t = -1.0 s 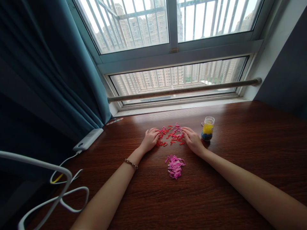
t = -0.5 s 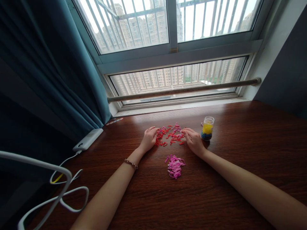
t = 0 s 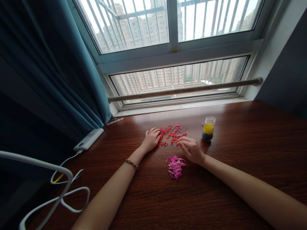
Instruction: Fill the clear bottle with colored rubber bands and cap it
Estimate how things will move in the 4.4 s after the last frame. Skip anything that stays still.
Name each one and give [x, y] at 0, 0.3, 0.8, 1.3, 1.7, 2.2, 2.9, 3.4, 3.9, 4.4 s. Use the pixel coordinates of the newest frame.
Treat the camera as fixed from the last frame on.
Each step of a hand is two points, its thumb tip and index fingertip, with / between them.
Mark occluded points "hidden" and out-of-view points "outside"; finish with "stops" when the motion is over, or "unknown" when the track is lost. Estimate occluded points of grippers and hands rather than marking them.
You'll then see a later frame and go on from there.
left hand: [161, 136]/[163, 132] [160, 135]/[162, 131] [156, 135]/[158, 135] [156, 134]/[158, 134] [159, 136]/[161, 136] [157, 134]/[157, 134] [162, 135]/[163, 134] [176, 158]/[178, 157] [164, 135]/[163, 127] [166, 135]/[166, 129]
right hand: [180, 144]/[176, 148] [176, 151]/[174, 155] [180, 136]/[176, 138] [180, 136]/[178, 140] [181, 135]/[178, 138] [181, 135]/[178, 140] [188, 131]/[186, 127] [191, 136]/[188, 129] [189, 136]/[185, 132] [170, 154]/[165, 150]

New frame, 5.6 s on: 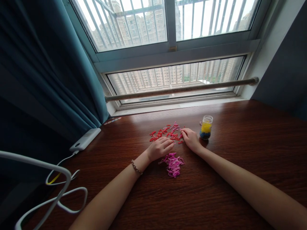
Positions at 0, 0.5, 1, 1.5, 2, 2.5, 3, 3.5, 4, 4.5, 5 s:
left hand: [172, 148]/[176, 146] [170, 139]/[172, 135] [166, 133]/[167, 129] [164, 132]/[166, 131] [170, 142]/[172, 146] [169, 138]/[172, 140] [172, 141]/[175, 136] [169, 138]/[171, 137] [173, 145]/[174, 146] [166, 136]/[169, 133] [168, 138]/[172, 135]
right hand: [183, 131]/[179, 132] [182, 132]/[179, 136] [174, 145]/[169, 149] [177, 135]/[176, 131] [183, 129]/[179, 132] [182, 133]/[177, 141] [184, 129]/[180, 137] [183, 130]/[181, 137] [180, 133]/[179, 140] [179, 135]/[174, 145] [177, 135]/[175, 141]

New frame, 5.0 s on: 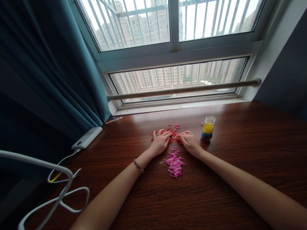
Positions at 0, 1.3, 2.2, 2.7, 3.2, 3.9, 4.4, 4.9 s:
left hand: [170, 138]/[174, 135] [168, 137]/[171, 136] [170, 134]/[172, 131] [173, 131]/[175, 130] [167, 128]/[168, 129] [177, 143]/[178, 143] unknown
right hand: [179, 135]/[177, 141] [181, 136]/[179, 151] [176, 132]/[179, 127] [178, 129]/[177, 126] [174, 133]/[173, 145] [179, 126]/[176, 123] [179, 128]/[175, 127] [179, 126]/[176, 128]

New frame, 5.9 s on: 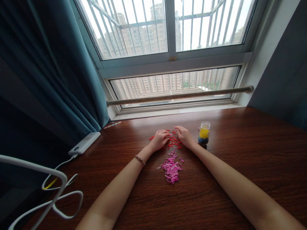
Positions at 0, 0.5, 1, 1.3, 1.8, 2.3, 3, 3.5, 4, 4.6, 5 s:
pile of red rubber bands: [173, 140] [173, 140] [173, 140] [173, 140] [173, 140] [173, 140] [173, 140] [166, 142] stops
left hand: [169, 139]/[172, 136] [170, 145]/[170, 145] [170, 139]/[170, 141] [160, 130]/[159, 132] [168, 158]/[170, 153] [171, 163]/[176, 158] [164, 155]/[167, 154] [161, 152]/[165, 148] [166, 181]/[169, 158] [169, 168]/[171, 156] [172, 174]/[174, 156]
right hand: [176, 130]/[173, 128] [172, 134]/[172, 130] [174, 131]/[172, 131] [178, 126]/[173, 131] [178, 154]/[173, 156] [179, 154]/[176, 160] [179, 153]/[176, 157] [178, 148]/[174, 149] [175, 183]/[167, 162] [177, 167]/[172, 161] [177, 159]/[175, 159]

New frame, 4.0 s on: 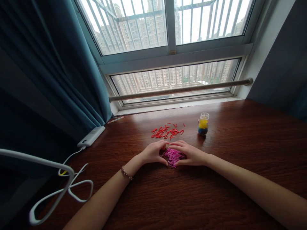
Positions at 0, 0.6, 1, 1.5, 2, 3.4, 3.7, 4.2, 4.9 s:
clear bottle with yellow and blue bands: [203, 124] [203, 124] [203, 124] [203, 124] [203, 124] [203, 124] [203, 124] [203, 124] [199, 131]
pile of pink rubber bands: [173, 157] [176, 151] [177, 152] [177, 152] [178, 151] [180, 153] stops
left hand: [168, 165]/[171, 146] [171, 154]/[172, 144] [173, 159]/[175, 144] [174, 163]/[177, 147] [172, 154]/[175, 151] [173, 157]/[175, 148] [173, 157]/[174, 149] [171, 154]/[173, 150] [172, 153]/[173, 146]
right hand: [177, 165]/[169, 148] [178, 152]/[174, 148] [178, 146]/[176, 147] [177, 158]/[173, 146] [180, 150]/[175, 144] [184, 139]/[181, 139] [184, 139]/[181, 138] [203, 131]/[215, 120] [200, 141]/[200, 131]

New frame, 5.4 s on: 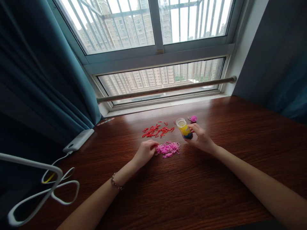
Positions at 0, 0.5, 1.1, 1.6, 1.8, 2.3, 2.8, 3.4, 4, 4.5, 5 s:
clear bottle with yellow and blue bands: [185, 128] [181, 135] [180, 137] [181, 141] [180, 140] [178, 144] [177, 144] [177, 142] [181, 132] [180, 133] [181, 137]
small bunch of pink rubber bands: hidden hidden [160, 146] [161, 137] [163, 136] [166, 141] [166, 140] [167, 139] [174, 129] [173, 129] [173, 135]
small bunch of pink rubber bands: hidden hidden hidden hidden hidden hidden hidden hidden hidden [165, 149] [162, 143]
left hand: [156, 147]/[160, 147] [163, 151]/[162, 149] [160, 147]/[160, 149] [160, 139]/[160, 139] [162, 137]/[163, 137] [165, 143]/[165, 142] [165, 140]/[165, 140] [164, 139]/[167, 139] [165, 159]/[164, 149] [164, 153]/[164, 157] [163, 143]/[162, 143]
right hand: [186, 138]/[186, 129] [186, 144]/[182, 134] [188, 146]/[182, 136] [188, 147]/[180, 138] [188, 147]/[180, 138] [185, 152]/[178, 142] [185, 152]/[178, 142] [184, 151]/[178, 140] [187, 142]/[183, 132] [187, 143]/[183, 133] [189, 144]/[183, 136]

